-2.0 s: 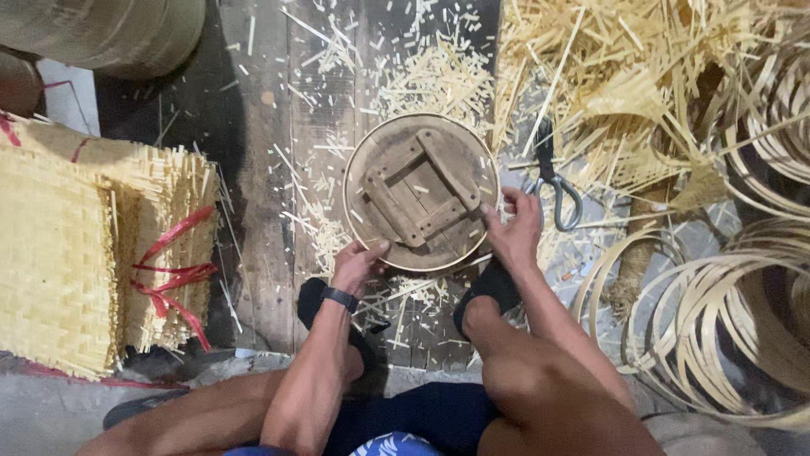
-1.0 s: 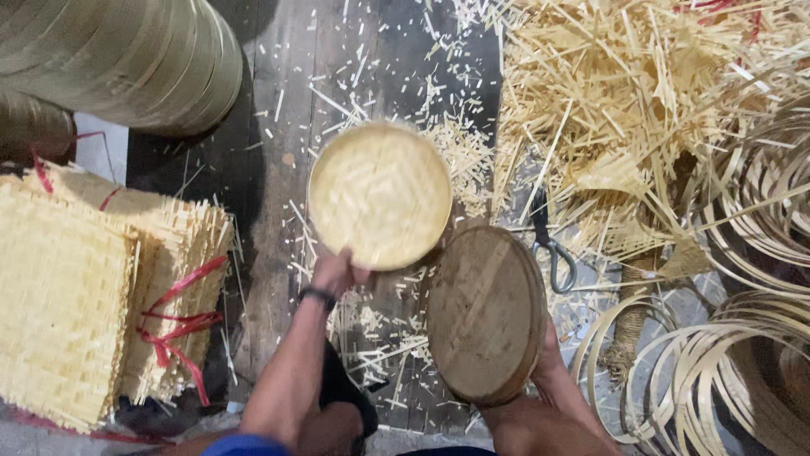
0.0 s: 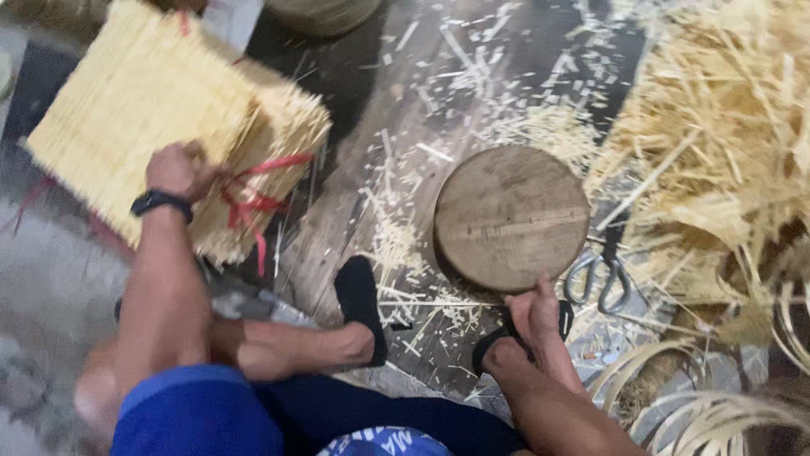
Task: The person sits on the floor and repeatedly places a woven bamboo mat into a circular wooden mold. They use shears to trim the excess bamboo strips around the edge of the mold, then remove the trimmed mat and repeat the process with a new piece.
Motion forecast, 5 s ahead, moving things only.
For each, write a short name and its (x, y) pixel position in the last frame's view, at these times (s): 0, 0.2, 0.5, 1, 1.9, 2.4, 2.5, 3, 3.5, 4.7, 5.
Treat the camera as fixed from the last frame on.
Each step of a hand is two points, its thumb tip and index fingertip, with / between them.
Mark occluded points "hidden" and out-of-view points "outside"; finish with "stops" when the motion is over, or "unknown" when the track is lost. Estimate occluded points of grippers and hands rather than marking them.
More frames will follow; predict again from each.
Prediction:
square woven bamboo mat: (142, 114) (145, 120) (197, 136) (202, 127) (185, 92) (515, 217) (512, 217) (521, 212) (562, 249) (509, 214) (520, 223)
left hand: (223, 172)/(201, 166) (222, 153)/(215, 159) (301, 163)/(276, 140) (275, 142)/(273, 143) (201, 91)/(201, 93) (491, 298)/(509, 284) (485, 292)/(495, 274) (440, 204)/(429, 189) (508, 293)/(516, 295) (435, 202)/(419, 185) (440, 198)/(411, 165)
right hand: (549, 271)/(528, 256) (523, 273)/(502, 280) (523, 275)/(508, 282) (523, 276)/(511, 283) (527, 279)/(517, 284) (586, 265)/(577, 261) (574, 268)/(573, 272) (543, 265)/(579, 241) (502, 275)/(517, 243) outside outside

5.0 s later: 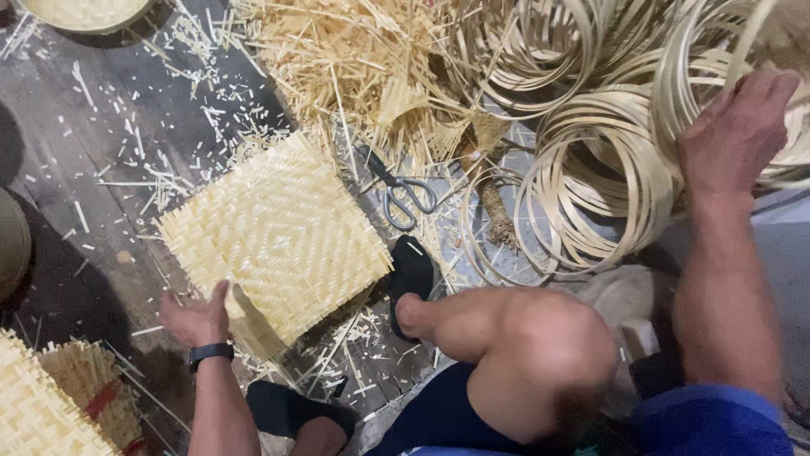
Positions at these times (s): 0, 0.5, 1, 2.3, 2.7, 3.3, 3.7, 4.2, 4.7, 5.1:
square woven bamboo mat: (276, 241) (276, 241) (276, 241) (276, 241) (276, 241) (276, 241) (276, 241) (276, 241) (267, 210) (272, 208)
thin bamboo hoop: (721, 89) (350, 270) (240, 255) (241, 257) (260, 254) (272, 252) (279, 235) (290, 234) (272, 222) (277, 217)
left hand: (223, 285)/(170, 292) (207, 248)/(220, 222) (135, 287)/(159, 296) (150, 302)/(177, 312) (179, 297)/(190, 298) (219, 293)/(211, 282) (228, 276)/(219, 269) (234, 269)/(230, 266) (229, 171)/(213, 157) (223, 159)/(227, 158)
right hand: (729, 113)/(737, 102) (395, 137)/(392, 138) (333, 151)/(312, 131) (348, 180)/(335, 163) (348, 203)/(347, 188) (346, 210)/(345, 199) (349, 197)/(347, 188) (355, 190)/(356, 185) (293, 302)/(265, 262) (290, 289)/(275, 260)

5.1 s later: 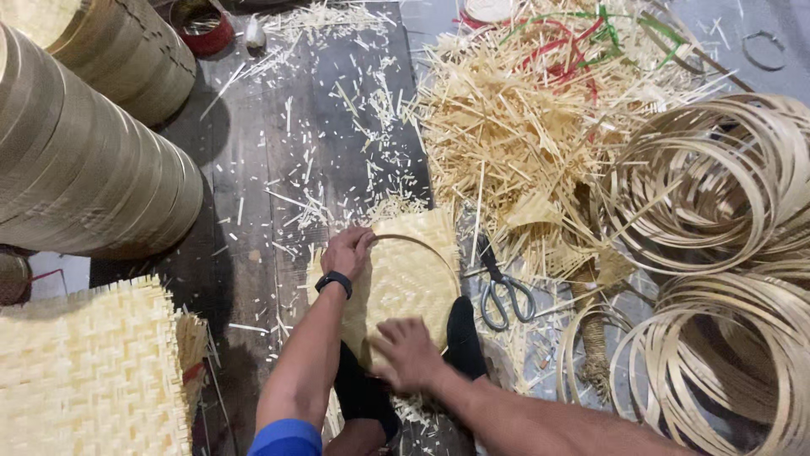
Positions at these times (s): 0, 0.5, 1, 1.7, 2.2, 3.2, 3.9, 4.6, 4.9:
square woven bamboo mat: (392, 289) (388, 309) (390, 313) (385, 318) (387, 319) (382, 311) (385, 332) (380, 297) (394, 327)
thin bamboo hoop: (397, 301) (385, 311) (391, 317) (385, 321) (387, 322) (383, 314) (385, 333) (381, 304) (394, 327)
left hand: (369, 233)/(369, 232) (365, 237)/(361, 245) (365, 241)/(354, 253) (364, 244)/(351, 258) (358, 242)/(350, 248) (311, 289)/(315, 311) (295, 320)/(292, 320) (278, 320)/(292, 312) (297, 319)/(320, 321)
right hand: (377, 371)/(373, 337) (388, 236)/(393, 241) (422, 246)/(436, 243) (431, 255)/(432, 271) (386, 235)/(392, 225) (356, 399)/(349, 355) (483, 315)/(490, 303) (483, 284)/(458, 288) (462, 305)/(453, 311)

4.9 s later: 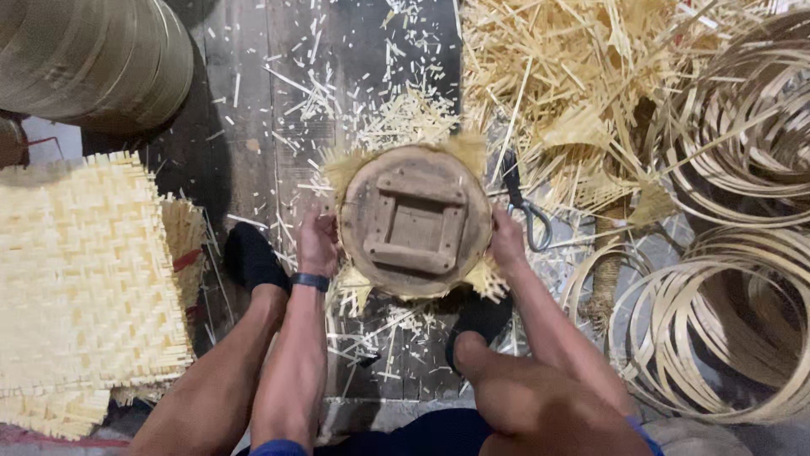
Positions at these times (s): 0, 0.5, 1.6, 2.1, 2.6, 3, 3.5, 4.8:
round wooden mold: (415, 220) (418, 226) (405, 228) (403, 225) (401, 229) (403, 225) (411, 230) (407, 236)
dark metal shears: (519, 205) (520, 211) (484, 202) (499, 210) (489, 210) stops
left hand: (316, 202)/(341, 207) (442, 188)/(380, 195) (442, 250)/(426, 199) (423, 270)/(440, 220) (441, 237)/(399, 210) (437, 256)/(416, 217) (433, 273)/(426, 224) (445, 262)/(425, 211)
right hand: (495, 205)/(483, 211) (523, 249)/(543, 229) (500, 214)/(511, 203) (502, 220)/(519, 211) (491, 220)/(511, 213) (500, 215)/(518, 207) (493, 220)/(509, 196) (498, 215)/(510, 200)

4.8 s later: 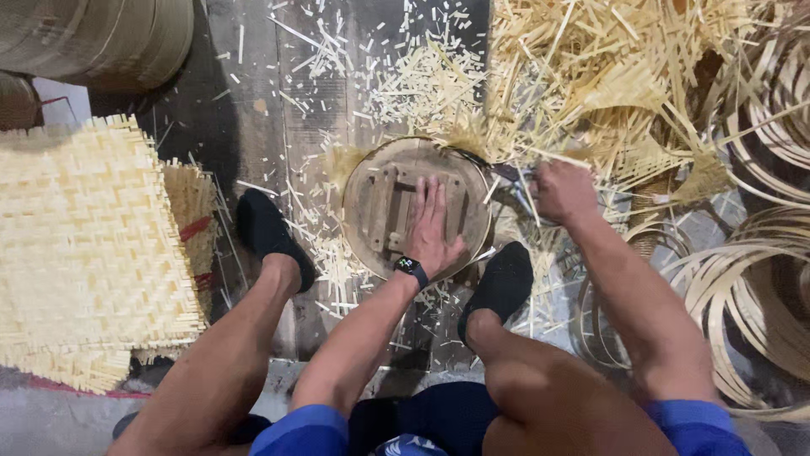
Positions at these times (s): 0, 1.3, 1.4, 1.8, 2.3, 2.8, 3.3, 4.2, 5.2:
round wooden mold: (418, 209) (414, 209) (415, 209) (416, 206) (420, 211) (420, 212) (429, 218) (416, 216) (422, 187)
square woven bamboo mat: (418, 209) (414, 209) (415, 209) (416, 206) (420, 211) (420, 212) (429, 218) (416, 216) (422, 187)
thin bamboo hoop: (418, 209) (414, 209) (415, 209) (416, 206) (420, 211) (420, 212) (429, 218) (416, 216) (422, 187)
dark metal shears: (513, 175) (525, 188) (521, 185) (518, 181) (517, 173) (588, 143) (573, 171) stops
left hand: (457, 238)/(438, 183) (465, 234)/(433, 193) (466, 238)/(436, 195) (452, 258)/(441, 208) (436, 276)/(444, 221) (426, 275)/(445, 229) (443, 150)/(441, 143) (350, 187)/(347, 188) (388, 245)/(389, 254)
right hand: (520, 187)/(535, 171) (532, 194)/(542, 176) (521, 197)/(537, 176) (539, 185)/(548, 176) (521, 192)/(540, 173) (586, 156)/(595, 159) (503, 216)/(503, 211) (642, 142)/(630, 133) (492, 205)/(495, 204)

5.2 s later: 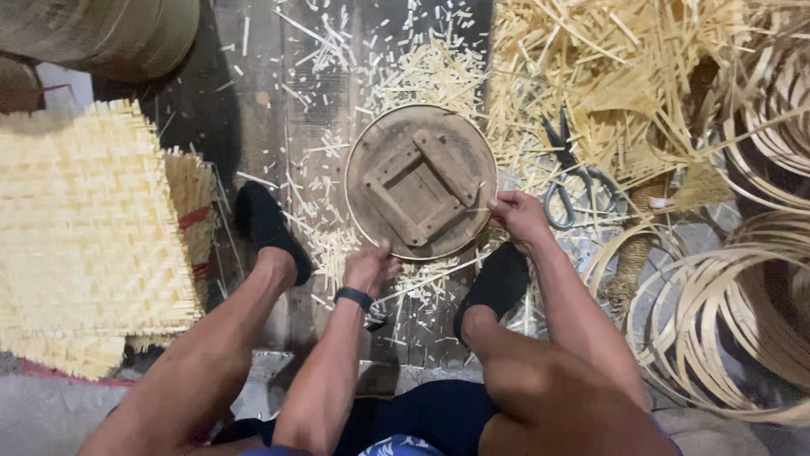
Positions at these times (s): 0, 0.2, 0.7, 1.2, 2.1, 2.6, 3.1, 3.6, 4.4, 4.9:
round wooden mold: (420, 181) (421, 178) (411, 162) (481, 196) (446, 175) (417, 166) hidden hidden hidden hidden
square woven bamboo mat: (420, 181) (421, 178) (411, 162) (396, 132) hidden hidden hidden hidden hidden hidden
thin bamboo hoop: (420, 181) (421, 178) (411, 162) (396, 132) hidden hidden hidden hidden hidden hidden
square woven bamboo mat: (91, 222) (91, 222) (91, 222) (91, 222) (91, 222) (174, 188) (431, 167) (547, 91) (663, 32) (663, 32)
square woven bamboo mat: hidden hidden hidden hidden hidden hidden (425, 174) (403, 172) (414, 172) (411, 178)
left hand: (385, 238)/(385, 247) (390, 246)/(389, 251) (374, 215)/(354, 221) (336, 180)/(333, 156) (255, 154)/(186, 133) (260, 208)/(266, 188) (380, 218)/(381, 211) (332, 189)/(333, 195) (336, 194)/(329, 192) (338, 207)/(324, 211)
right hand: (491, 201)/(493, 199) (491, 198)/(495, 200) (446, 194)/(458, 169) (518, 205)/(502, 183) (514, 186)/(484, 170) (470, 216)/(455, 218) (504, 198)/(504, 199) (615, 163)/(619, 164) (480, 196)/(487, 183) (416, 233)/(415, 191)

